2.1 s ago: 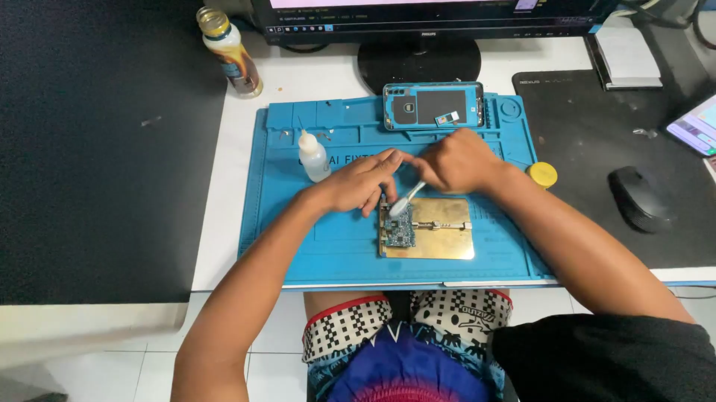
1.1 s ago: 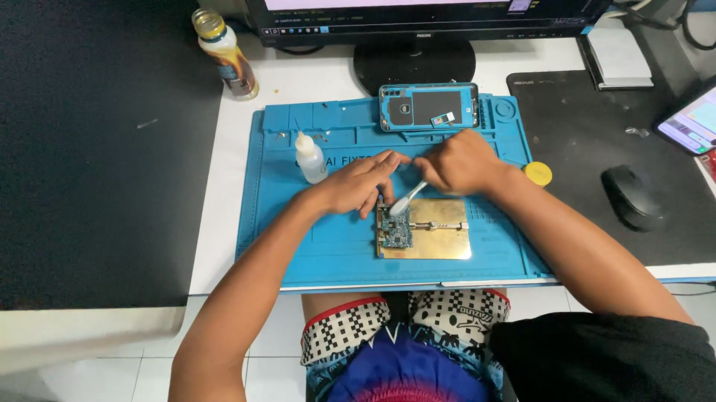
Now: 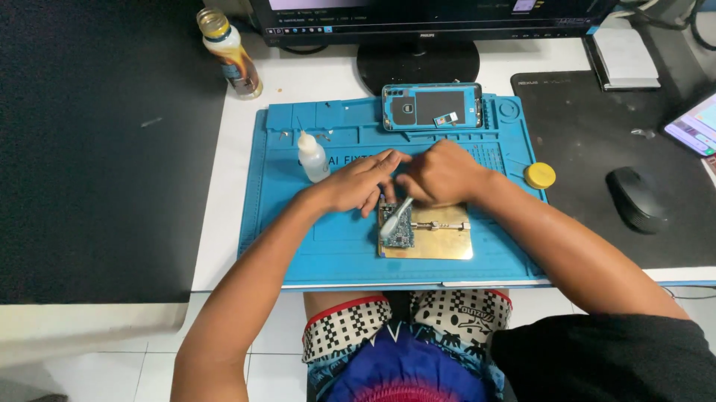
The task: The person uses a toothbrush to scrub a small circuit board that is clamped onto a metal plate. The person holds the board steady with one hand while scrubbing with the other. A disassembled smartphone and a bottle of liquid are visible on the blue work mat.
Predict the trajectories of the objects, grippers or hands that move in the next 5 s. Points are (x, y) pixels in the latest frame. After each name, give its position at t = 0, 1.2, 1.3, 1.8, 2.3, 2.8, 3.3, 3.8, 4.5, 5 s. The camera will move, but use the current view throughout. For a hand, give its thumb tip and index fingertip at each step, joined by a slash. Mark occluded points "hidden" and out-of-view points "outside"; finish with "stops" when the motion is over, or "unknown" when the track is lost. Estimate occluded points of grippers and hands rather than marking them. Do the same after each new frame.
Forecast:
white and pale green toothbrush: (398, 214) (395, 234) (399, 217) (403, 203) (411, 191) (405, 201) (396, 220) (402, 236) (409, 225) (408, 230)
right hand: (399, 182)/(428, 186) (394, 199)/(420, 203) (401, 183)/(430, 187) (406, 171)/(435, 178) (420, 160)/(448, 168) (412, 169)/(442, 175) (399, 186)/(429, 191) (399, 198)/(430, 201) (407, 190)/(436, 194) (399, 196)/(427, 199)

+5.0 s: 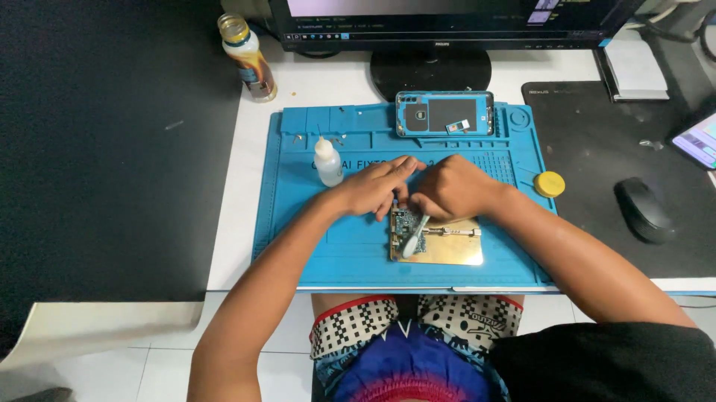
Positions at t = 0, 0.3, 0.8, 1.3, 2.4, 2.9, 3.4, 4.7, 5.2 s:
white and pale green toothbrush: (417, 233) (419, 219) (417, 222) (417, 219) (425, 208) (415, 228) stops
right hand: (410, 200)/(437, 203) (420, 184)/(448, 189) (420, 186)/(448, 191) (420, 183)/(446, 190) (429, 171)/(454, 181) (417, 190)/(445, 196) (413, 190)/(441, 198) stops

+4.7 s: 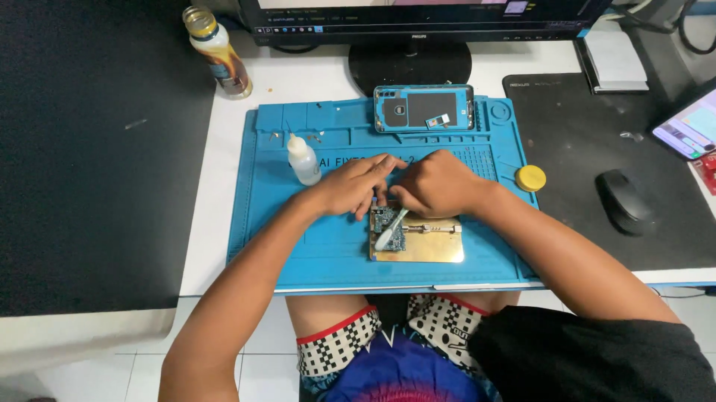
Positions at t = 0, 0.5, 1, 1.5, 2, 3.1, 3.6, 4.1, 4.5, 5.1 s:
white and pale green toothbrush: (393, 228) (394, 226) (396, 221) (398, 205) (394, 223) (401, 205) (398, 223) (394, 235) (394, 235) (398, 209)
right hand: (391, 190)/(421, 199) (395, 188)/(422, 196) (399, 183)/(430, 191) (402, 171)/(433, 182) (396, 185)/(426, 194) (406, 169)/(436, 180) (397, 187)/(427, 191) (391, 197)/(422, 202) (390, 197)/(421, 203) (399, 173)/(428, 180)

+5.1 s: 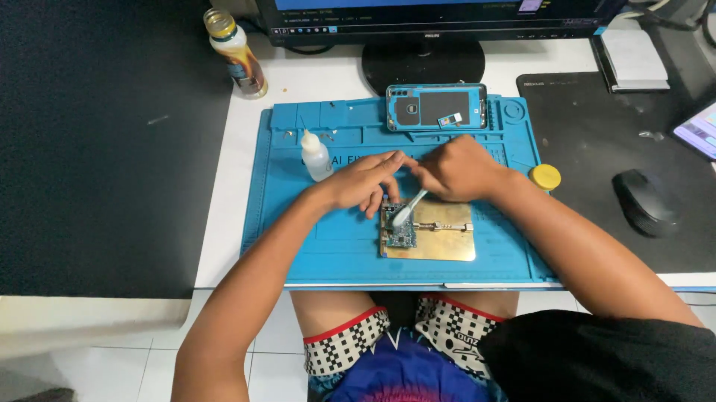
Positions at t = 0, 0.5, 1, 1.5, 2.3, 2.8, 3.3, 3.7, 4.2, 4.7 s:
white and pale green toothbrush: (411, 207) (422, 196) (411, 211) (407, 235) (413, 240) (416, 234) (415, 202) (416, 212) (415, 205) (409, 236)
right hand: (412, 171)/(441, 178) (426, 163)/(459, 171) (415, 177)/(445, 184) (402, 199)/(432, 204) (402, 203)/(435, 205) (404, 199)/(435, 200) (415, 167)/(437, 171) (414, 179)/(436, 180) (419, 172)/(449, 176) (405, 199)/(435, 202)

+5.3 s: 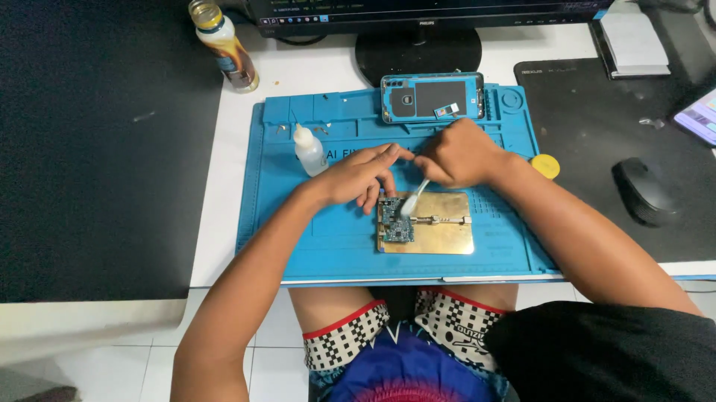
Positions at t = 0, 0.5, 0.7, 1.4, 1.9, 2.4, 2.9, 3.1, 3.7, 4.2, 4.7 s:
white and pale green toothbrush: (415, 197) (419, 191) (411, 227) (408, 228) (407, 203) (414, 187) (403, 212) (407, 193) (405, 223) (403, 219) (402, 182)
left hand: (395, 145)/(414, 156) (397, 145)/(410, 149) (398, 146)/(408, 148) (397, 146)/(407, 146) (399, 146)/(405, 143) (400, 147)/(405, 144) (399, 145)/(399, 143) (400, 145)/(402, 143) (398, 146)/(404, 143) (398, 146)/(401, 141) (398, 147)/(407, 144)
right hand: (416, 164)/(447, 167) (420, 158)/(450, 163) (403, 185)/(434, 186) (399, 191)/(428, 190) (406, 166)/(433, 166) (416, 156)/(445, 158) (401, 176)/(425, 177) (409, 158)/(435, 160) (401, 187)/(428, 185) (402, 184)/(426, 183) (413, 152)/(442, 160)

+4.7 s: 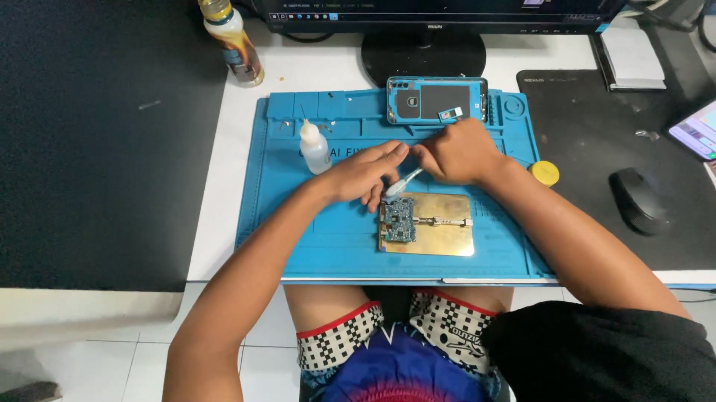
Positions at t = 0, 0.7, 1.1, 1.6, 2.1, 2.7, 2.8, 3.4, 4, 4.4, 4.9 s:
white and pale green toothbrush: (404, 182) (401, 198) (401, 191) (404, 195) (403, 232) (407, 185) (405, 204) (404, 199) (405, 222) (401, 219) (399, 210)
right hand: (416, 152)/(444, 161) (406, 163)/(432, 167) (408, 158)/(437, 165) (412, 160)/(444, 166) (399, 196)/(428, 195) (415, 158)/(442, 164) (411, 170)/(439, 174) (412, 163)/(439, 167) (404, 188)/(436, 190) (405, 183)/(435, 187) (400, 180)/(432, 186)

